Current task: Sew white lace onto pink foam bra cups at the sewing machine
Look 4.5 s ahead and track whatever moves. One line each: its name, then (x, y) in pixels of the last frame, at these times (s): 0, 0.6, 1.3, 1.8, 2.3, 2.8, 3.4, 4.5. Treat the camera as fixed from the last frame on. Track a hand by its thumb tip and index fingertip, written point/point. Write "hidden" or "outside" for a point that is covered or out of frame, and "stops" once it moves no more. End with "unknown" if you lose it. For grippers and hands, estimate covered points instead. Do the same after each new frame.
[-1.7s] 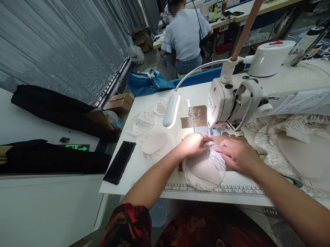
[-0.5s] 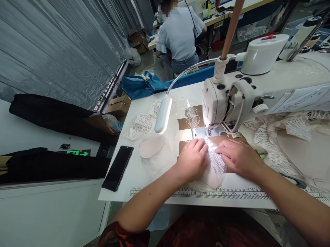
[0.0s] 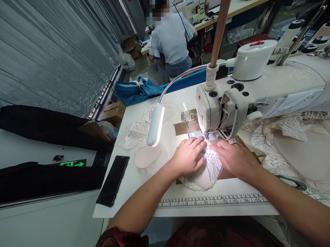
pink foam bra cup with white lace: (203, 167) (197, 160) (194, 159) (194, 158) (192, 158) (193, 158) (191, 149) (186, 138)
left hand: (206, 159)/(206, 143) (202, 160)/(205, 155) (203, 165)/(211, 161) (202, 164)/(213, 160) (205, 165)/(214, 159) (204, 163)/(210, 153) (199, 155)/(207, 145) (196, 143)/(204, 137)
right hand: (221, 151)/(211, 149) (223, 151)/(215, 149) (231, 167)/(217, 165) (234, 169)/(216, 164) (228, 164)/(214, 161) (231, 165)/(216, 161) (224, 157)/(218, 160) (222, 149)/(209, 142)

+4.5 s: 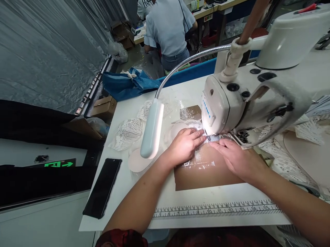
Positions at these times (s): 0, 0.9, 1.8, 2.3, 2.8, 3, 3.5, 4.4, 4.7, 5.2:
pink foam bra cup with white lace: (186, 139) (199, 164) (198, 164) (197, 164) (199, 165) (200, 163) (197, 160) (197, 151) (194, 148) (191, 143)
left hand: (198, 145)/(206, 138) (207, 155)/(207, 148) (211, 165)/(204, 160) (212, 165)/(201, 162) (216, 165)/(207, 160) (213, 163)/(206, 158) (211, 163)/(202, 159) (206, 155)/(210, 145) (206, 151)/(210, 143) (204, 151)/(204, 138)
right hand: (226, 151)/(211, 143) (224, 156)/(212, 154) (228, 152)/(215, 150) (226, 153)/(212, 150) (228, 154)/(215, 152) (227, 151)/(214, 147) (223, 158)/(214, 158) (223, 151)/(211, 146) (225, 152)/(212, 149) (222, 149)/(208, 144)

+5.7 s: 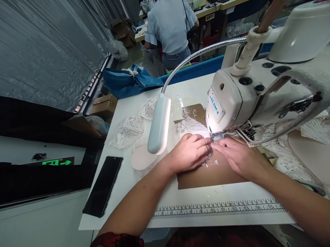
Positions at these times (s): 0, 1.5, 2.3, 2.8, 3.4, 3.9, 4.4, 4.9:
pink foam bra cup with white lace: (193, 139) (194, 138) (194, 139) (194, 137) (193, 135) (192, 133) (188, 131) (181, 130)
left hand: (209, 156)/(211, 148) (208, 153)/(207, 155) (212, 160)/(211, 153) (212, 160)/(212, 152) (211, 156)/(213, 147) (210, 152)/(211, 144) (201, 140)/(202, 132) (185, 139)/(183, 129)
right hand: (227, 151)/(212, 145) (218, 151)/(214, 148) (221, 159)/(213, 160) (225, 151)/(213, 146) (226, 150)/(213, 144) (224, 148)/(212, 143) (224, 156)/(215, 154) (226, 155)/(219, 152)

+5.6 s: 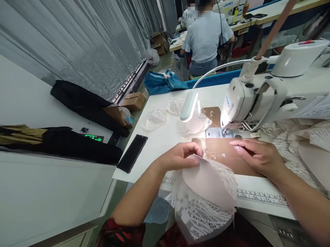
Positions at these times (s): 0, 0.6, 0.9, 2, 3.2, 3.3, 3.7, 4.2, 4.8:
pink foam bra cup with white lace: (205, 192) (210, 166) (215, 160) (215, 158) (208, 150) (208, 151) (208, 150) (208, 148) (209, 146)
left hand: (200, 163)/(198, 158) (210, 155)/(217, 150) (219, 140)/(213, 139) (223, 145)/(223, 143) (219, 149)/(222, 142) (220, 150)/(222, 143) (218, 149)/(221, 142) (218, 143)/(223, 141) (218, 142)/(223, 138)
right hand: (238, 147)/(231, 145) (229, 162)/(226, 162) (226, 161)/(235, 168) (231, 149)/(225, 140) (235, 143)/(227, 137) (236, 143)/(226, 138) (234, 146)/(222, 141) (234, 146)/(222, 140) (233, 144)/(222, 138)

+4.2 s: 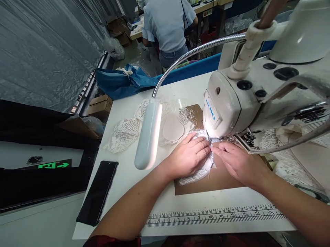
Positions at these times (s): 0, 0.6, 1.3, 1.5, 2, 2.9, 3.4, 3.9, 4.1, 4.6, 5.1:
pink foam bra cup with white lace: (196, 158) (197, 155) (193, 145) stops
left hand: (207, 157)/(212, 150) (206, 154)/(211, 145) (202, 150)/(206, 142) (207, 159)/(206, 148) (202, 150)/(196, 157) (207, 159)/(209, 144) (200, 161)/(209, 154) (204, 165)/(211, 161) (204, 165)/(211, 161) (204, 163)/(211, 158) (206, 157)/(210, 147)
right hand: (224, 154)/(210, 148) (223, 151)/(210, 144) (224, 151)/(209, 144) (225, 150)/(212, 146) (224, 151)/(209, 146) (229, 152)/(213, 145) (229, 165)/(211, 164) (231, 168)/(212, 167) (229, 167)/(213, 167) stops

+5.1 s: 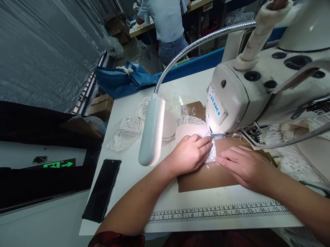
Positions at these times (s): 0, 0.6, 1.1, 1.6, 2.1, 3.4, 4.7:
pink foam bra cup with white lace: (194, 140) (192, 136) (189, 133) (190, 140) (201, 153) (197, 147) (180, 143)
left hand: (209, 154)/(213, 144) (209, 153)/(213, 142) (206, 146)/(210, 137) (208, 154)/(202, 139) (216, 162)/(215, 148) (210, 157)/(214, 148) (193, 140)/(195, 133)
right hand: (231, 163)/(218, 163) (232, 152)/(217, 149) (232, 149)/(214, 141) (234, 150)/(217, 143) (234, 160)/(223, 160) (230, 159)/(222, 159) (282, 183)/(271, 176)

